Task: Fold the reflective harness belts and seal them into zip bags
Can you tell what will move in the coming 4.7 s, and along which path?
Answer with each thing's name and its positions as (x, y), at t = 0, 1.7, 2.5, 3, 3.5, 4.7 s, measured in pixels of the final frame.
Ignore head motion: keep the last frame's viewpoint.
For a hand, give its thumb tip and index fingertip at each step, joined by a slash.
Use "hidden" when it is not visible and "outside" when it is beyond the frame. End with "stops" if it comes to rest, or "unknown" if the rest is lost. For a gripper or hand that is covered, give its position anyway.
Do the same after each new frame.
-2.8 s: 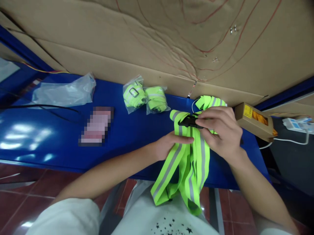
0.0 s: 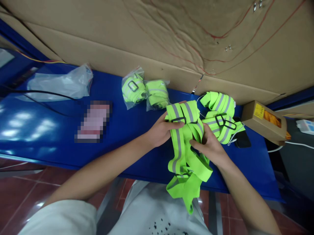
neon green reflective harness belt: (186, 147) (158, 99) (166, 106) (167, 105) (157, 100) (192, 155)
left hand: (186, 124)/(186, 104) (148, 83)/(143, 69) (163, 94)/(161, 79) (163, 94)/(162, 82) (149, 84)/(146, 69) (199, 147)/(190, 125)
right hand: (188, 139)/(193, 123) (190, 138)/(191, 140) (178, 137)/(182, 130) (181, 135)/(187, 132) (181, 140)/(186, 134) (193, 138)/(192, 125)

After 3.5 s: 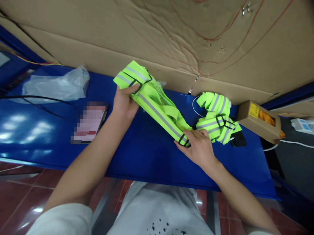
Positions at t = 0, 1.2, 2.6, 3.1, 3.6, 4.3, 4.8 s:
neon green reflective harness belt: (153, 101) (187, 154) (180, 162) (184, 160) (180, 156) (185, 150) (184, 149)
left hand: (144, 85)/(141, 70) (193, 146)/(186, 125) unknown
right hand: (177, 140)/(183, 134) (188, 138)/(187, 125) (188, 149)/(183, 141) (196, 149)/(193, 140) (195, 152)/(190, 143) (191, 141)/(188, 130) (192, 149)/(182, 139)

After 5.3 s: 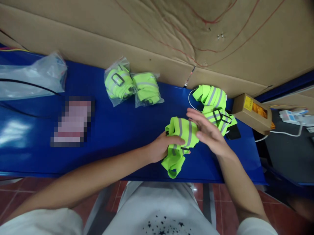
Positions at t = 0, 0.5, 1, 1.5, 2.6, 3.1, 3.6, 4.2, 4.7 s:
neon green reflective harness belt: (181, 138) (186, 136) (184, 139) (178, 128) (188, 135) (185, 133) (199, 123) (179, 155) (191, 133)
clear plastic zip bag: (32, 77) (32, 77) (32, 77) (32, 77) (32, 77) (12, 76) (161, 136) (158, 132) (146, 131)
left hand: (188, 148)/(191, 138) (192, 147)/(191, 132) (194, 147)/(193, 144) (192, 142)/(190, 129) (188, 146)/(187, 99) (52, 60)/(43, 71) (178, 153)/(174, 134) (149, 146)/(161, 132) (161, 152)/(170, 118)
right hand: (192, 139)/(184, 119) (186, 139)/(187, 126) (186, 145)/(182, 132) (186, 142)/(175, 140) (182, 139)/(184, 130) (181, 135)/(184, 124) (200, 121)/(199, 114) (176, 157)/(170, 147) (188, 133)/(190, 120)

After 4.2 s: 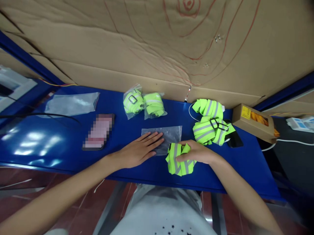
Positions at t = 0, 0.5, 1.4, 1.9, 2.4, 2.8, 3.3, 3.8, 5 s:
neon green reflective harness belt: (180, 159) (191, 140) (185, 144) (186, 148) (184, 148) (179, 145) (182, 149) (183, 144) (171, 163)
clear plastic zip bag: (161, 140) (152, 138) (155, 139) (157, 139) (155, 157) (152, 152) (151, 144) (150, 141) (144, 150)
left hand: (154, 152)/(164, 140) (164, 158)/(172, 127) (180, 158)/(184, 126) (180, 160)/(192, 129) (183, 156)/(179, 145) (177, 149)/(180, 137) (173, 141)/(183, 131) (173, 137)/(186, 127) (166, 152)/(172, 144)
right hand: (176, 160)/(172, 153) (187, 140)/(190, 129) (181, 143)/(183, 132) (180, 148)/(179, 137) (180, 149)/(180, 135) (183, 148)/(178, 145) (182, 148)/(177, 145) (182, 148)/(180, 133) (176, 161)/(166, 158)

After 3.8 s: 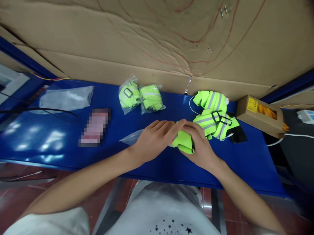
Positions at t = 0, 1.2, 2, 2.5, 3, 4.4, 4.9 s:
neon green reflective harness belt: (182, 141) (168, 160) (167, 165) (174, 163) (178, 150) (170, 147) (166, 143)
clear plastic zip bag: (145, 138) (141, 147) (139, 151) (144, 155) (158, 158) (164, 149) (164, 142)
left hand: (171, 133)/(185, 122) (164, 149)/(170, 140) (165, 152)/(167, 149) (172, 167)/(168, 161) (182, 162)/(184, 145) (185, 134)/(181, 119) (181, 138)/(181, 125)
right hand: (181, 145)/(178, 128) (174, 158)/(163, 155) (173, 165)/(163, 153) (167, 181)/(170, 156) (179, 166)/(175, 140) (182, 148)/(176, 135) (181, 137)/(178, 127)

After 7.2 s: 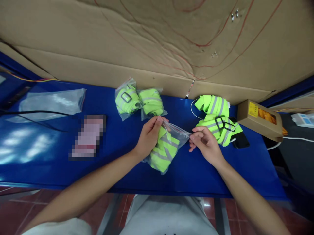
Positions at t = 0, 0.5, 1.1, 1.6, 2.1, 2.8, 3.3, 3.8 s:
neon green reflective harness belt: (163, 150) (166, 149) (170, 151) (171, 158) (173, 162) (174, 168) (174, 172) (173, 175)
clear plastic zip bag: (165, 147) (167, 146) (170, 147) (171, 153) (172, 158) (172, 165) (174, 170) (173, 173)
left hand: (164, 118)/(169, 124) (167, 119)/(171, 121) (174, 124)/(178, 128) (177, 129)/(181, 133) (179, 133)/(183, 136) (185, 145)/(186, 136) (188, 167)/(187, 132) (188, 171)/(189, 132)
right hand: (192, 137)/(192, 134) (190, 137)/(192, 142) (192, 136)/(193, 140) (191, 139)/(193, 143) (188, 141)/(189, 143) (185, 145)/(188, 147) (184, 145)/(184, 147) (184, 144)/(185, 148)

